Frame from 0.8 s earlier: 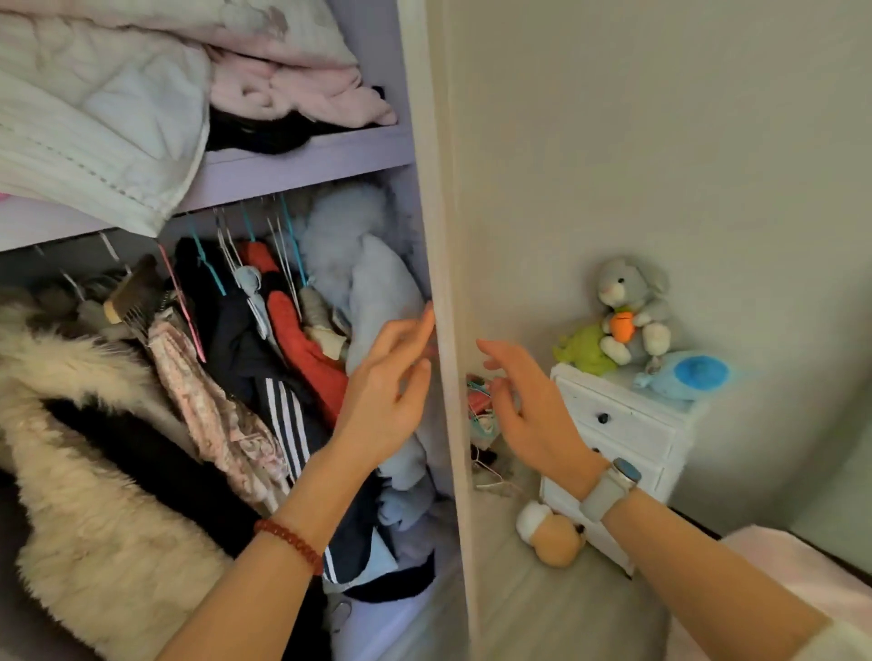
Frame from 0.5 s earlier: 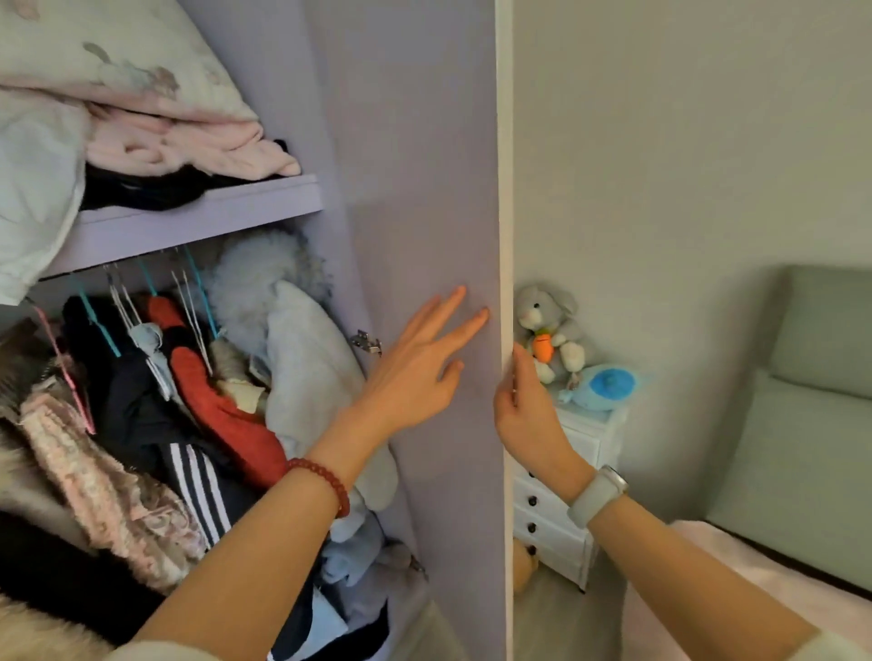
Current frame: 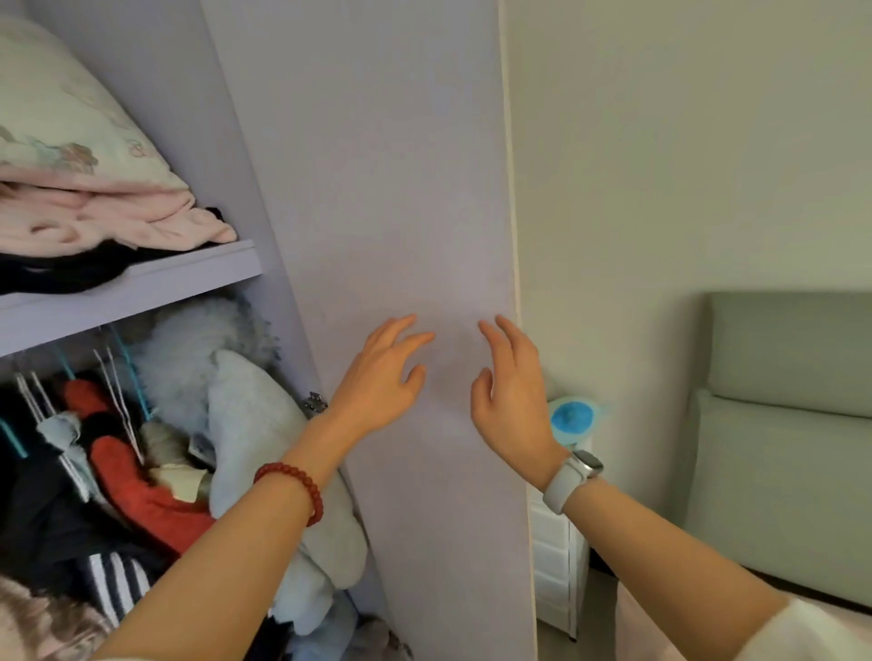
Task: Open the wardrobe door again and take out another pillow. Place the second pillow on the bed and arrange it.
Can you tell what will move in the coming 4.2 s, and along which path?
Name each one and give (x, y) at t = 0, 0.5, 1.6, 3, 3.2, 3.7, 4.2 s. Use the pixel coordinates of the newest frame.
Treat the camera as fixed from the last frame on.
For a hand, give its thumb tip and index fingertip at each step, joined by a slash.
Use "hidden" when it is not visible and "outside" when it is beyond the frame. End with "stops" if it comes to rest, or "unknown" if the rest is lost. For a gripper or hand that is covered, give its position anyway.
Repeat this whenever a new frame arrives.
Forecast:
lavender wardrobe door: (416, 327) (355, 221) (355, 221) (355, 221) hidden hidden hidden
white and pink cartoon-print pillow: (65, 123) (65, 123) outside outside outside outside outside
left hand: (419, 362)/(428, 328) outside outside (855, 540)/outside outside outside outside
right hand: (489, 371)/(485, 323) (160, 246)/(136, 205) outside outside outside outside outside

